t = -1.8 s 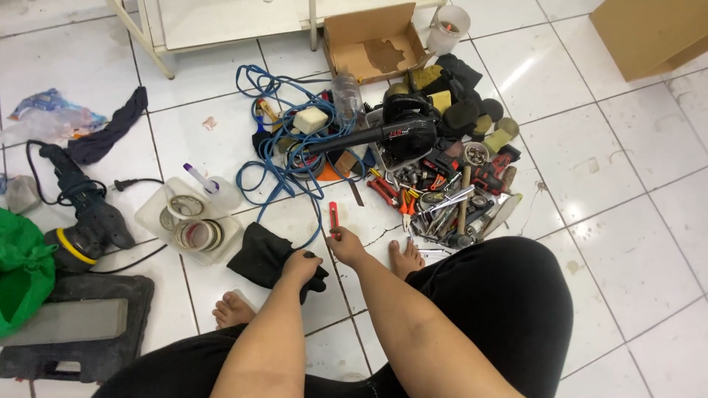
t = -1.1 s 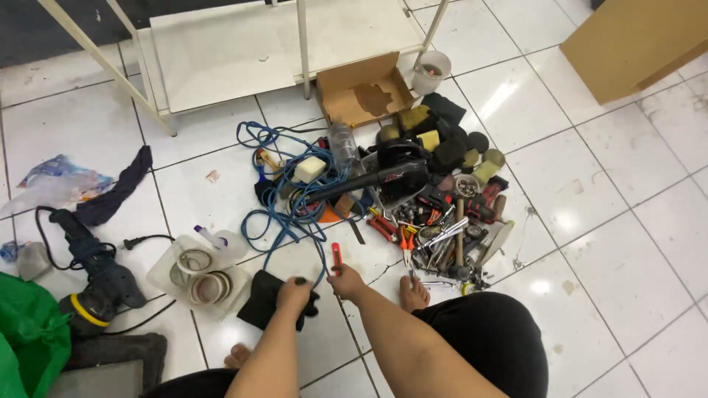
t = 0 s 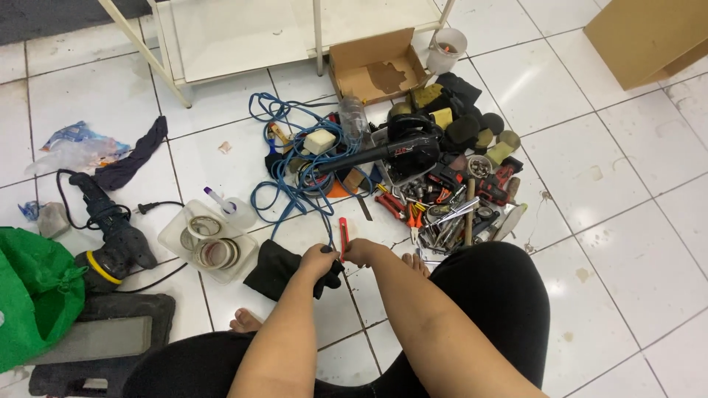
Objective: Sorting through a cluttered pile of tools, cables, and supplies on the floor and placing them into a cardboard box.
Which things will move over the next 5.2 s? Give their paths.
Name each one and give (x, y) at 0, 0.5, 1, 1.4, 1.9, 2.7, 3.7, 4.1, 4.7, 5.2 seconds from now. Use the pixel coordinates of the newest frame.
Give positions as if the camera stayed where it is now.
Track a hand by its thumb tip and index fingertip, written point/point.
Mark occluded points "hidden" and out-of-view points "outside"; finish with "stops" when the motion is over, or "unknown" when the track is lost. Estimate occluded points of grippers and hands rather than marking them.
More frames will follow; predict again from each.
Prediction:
crumpled black rag: (329, 276) (331, 266) (363, 260) (390, 253) (382, 251) (388, 230) (391, 216) (388, 212) (397, 178) (385, 194)
black electric blower: (406, 148) (406, 148) (406, 148) (406, 148) (406, 148) (406, 148) (407, 146) (405, 148) (402, 143) (385, 151)
left hand: (339, 255)/(332, 252) (335, 243)/(328, 242) (361, 234)/(353, 234) (395, 231)/(380, 225) (386, 227)/(376, 230) (384, 207)/(375, 209) (389, 194)/(370, 198) (383, 190)/(365, 196) (391, 147)/(376, 157) (370, 156)/(359, 172)
right hand: (343, 257)/(346, 253) (340, 217)/(342, 211) (369, 235)/(369, 226) (384, 233)/(380, 232) (384, 232)/(381, 230) (391, 197)/(388, 191) (394, 166)/(382, 144) (391, 160)/(383, 145) (394, 140)/(393, 119) (373, 143)/(374, 119)

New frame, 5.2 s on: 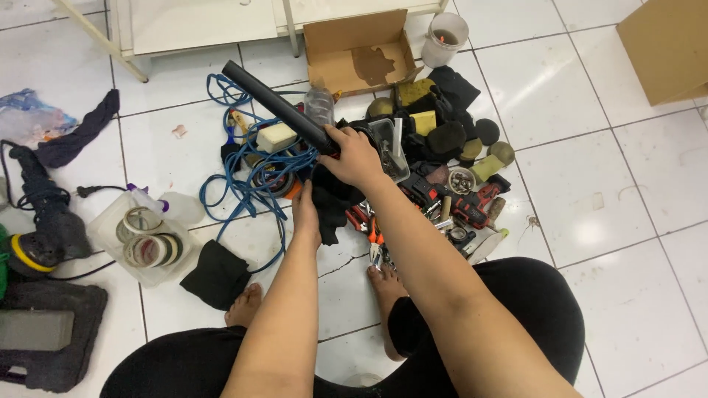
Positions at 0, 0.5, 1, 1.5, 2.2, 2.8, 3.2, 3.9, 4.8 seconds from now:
crumpled black rag: (331, 216) (284, 252) (260, 270) (271, 294) (239, 277) (241, 277) (236, 268) (224, 237) (232, 214)
black electric blower: (341, 164) (286, 206) (266, 224) (263, 229) (253, 203) (249, 238) (246, 235) (194, 186) (186, 127)
left hand: (313, 174)/(308, 185) (246, 209)/(268, 216) (216, 229)/(243, 233) (249, 251)/(271, 254) (247, 276)/(238, 273) (217, 251)/(218, 242) (210, 255)/(211, 240) (181, 219)/(180, 212) (210, 191)/(214, 185)
right hand: (319, 158)/(325, 127) (259, 204)/(258, 163) (235, 220)/(241, 177) (242, 201)/(270, 168) (230, 173)/(264, 143) (207, 230)/(230, 191) (200, 223)/(229, 190) (138, 194)/(142, 135) (168, 156)/(128, 128)

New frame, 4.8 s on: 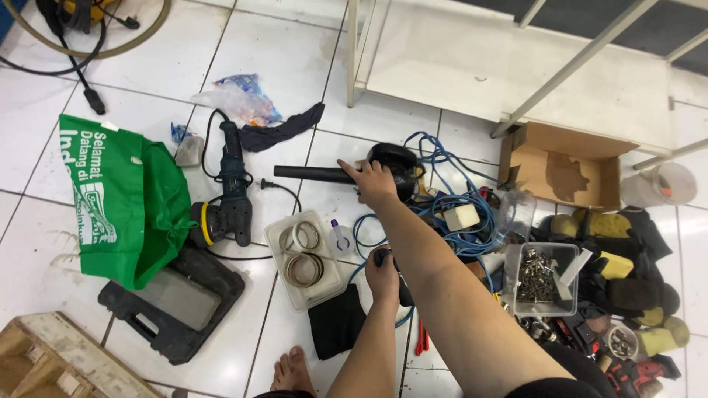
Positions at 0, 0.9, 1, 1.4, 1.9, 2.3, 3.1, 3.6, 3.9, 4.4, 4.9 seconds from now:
crumpled black rag: (400, 285) (405, 290) (409, 294) (434, 313) (457, 356) (469, 354) (526, 347) (501, 350) (504, 346) (497, 350) (563, 346)
black oval sponge pad: (633, 295) (633, 295) (633, 295) (633, 295) (633, 295) (633, 295) (633, 295) (631, 299) (611, 297) (603, 311) (566, 296)
left hand: (389, 253)/(391, 246) (392, 258)/(389, 251) (396, 254)/(388, 249) (437, 278)/(433, 278) (471, 332)/(459, 328) (487, 324)/(474, 323) (545, 330)/(523, 305) (523, 337)/(509, 314) (516, 324)/(504, 314) (507, 327)/(495, 319) (612, 325)/(569, 315)
right hand: (362, 199)/(342, 161) (385, 205)/(378, 176) (393, 216)/(393, 190) (442, 278)/(447, 266) (474, 326)/(468, 320) (485, 326)/(482, 317) (549, 333)/(558, 319) (600, 317)/(618, 297) (593, 314)/(615, 290) (597, 319)/(604, 316) (579, 299)/(574, 297)

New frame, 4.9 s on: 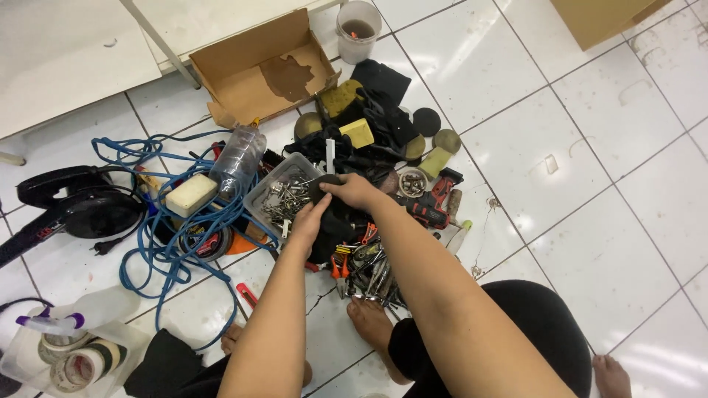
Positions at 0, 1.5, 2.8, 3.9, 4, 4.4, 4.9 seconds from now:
crumpled black rag: (330, 234) (248, 176) (234, 190) (239, 338) (233, 351) outside outside
shallow stained cardboard box: (264, 71) (272, 70) (268, 90) (213, 241) (209, 258) (198, 320) (200, 344)
black oval sponge pad: (324, 187) (216, 145) (185, 151) (169, 357) (167, 372) outside outside
left hand: (339, 192)/(330, 202) (216, 147)/(208, 155) (205, 137)/(188, 162) (199, 341)/(170, 345) (193, 360)/(167, 367) outside outside
right hand: (313, 188)/(329, 182) (248, 127)/(238, 121) (232, 156)/(203, 152) (306, 226)/(316, 221) (297, 236)/(310, 227) (276, 290)/(292, 280) (288, 308)/(297, 298)

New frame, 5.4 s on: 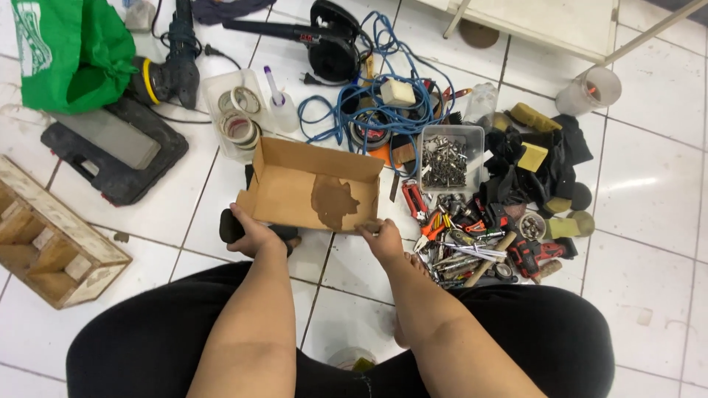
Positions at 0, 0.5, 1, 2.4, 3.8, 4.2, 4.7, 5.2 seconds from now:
crumpled black rag: (285, 238) (313, 251) (330, 239) (329, 229) (276, 234) (278, 219) (239, 208) (276, 245)
shallow stained cardboard box: (313, 188) (301, 183) (301, 173) (306, 171) (294, 168) (305, 168) (300, 169) (276, 186)
black oval sponge pad: (231, 226) (285, 225) (295, 199) (272, 157) (218, 130) (166, 96) stops
folded black cloth: (249, 177) (249, 177) (249, 177) (249, 177) (249, 177) (248, 193) (186, 181) (175, 199)
left hand: (257, 214)/(241, 239) (297, 219)/(269, 247) (318, 211)/(300, 230) (315, 209)/(313, 222) (252, 208)/(254, 223) (260, 200)/(262, 209) (204, 192)/(206, 209) (258, 214)/(261, 227)
right hand: (356, 228)/(369, 226) (344, 244)/(347, 237) (360, 228)/(359, 217) (367, 199)/(372, 183) (301, 174)/(322, 165) (301, 216)/(295, 205) (296, 211)/(291, 208) (274, 229)/(272, 227)

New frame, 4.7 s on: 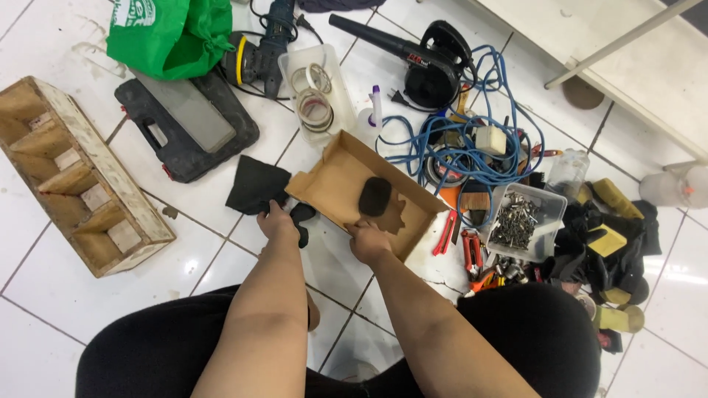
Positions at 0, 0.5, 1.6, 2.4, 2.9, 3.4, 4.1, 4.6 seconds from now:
crumpled black rag: (300, 221) (319, 262) (323, 257) (316, 267) (332, 250) (338, 255) (418, 260) (446, 290)
shallow stained cardboard box: (368, 196) (340, 207) (325, 208) (321, 213) (334, 198) (335, 199) (342, 211) (342, 211)
folded black cloth: (258, 185) (236, 195) stops
tangled blue cable: (465, 138) (465, 138) (461, 144) (452, 146) stops
left hand: (272, 199)/(265, 213) (311, 226)/(308, 238) (310, 231)/(285, 233) (286, 240)/(280, 246) (317, 221)/(301, 224) (321, 223)/(301, 246) (428, 254)/(411, 232) (465, 278)/(432, 268)
right hand: (354, 239)/(347, 231) (328, 251)/(324, 246) (426, 165)/(418, 164) (401, 183)/(404, 182) (421, 189)/(422, 191) (416, 199)/(413, 204) (439, 254)/(433, 255) (468, 278)/(465, 269)

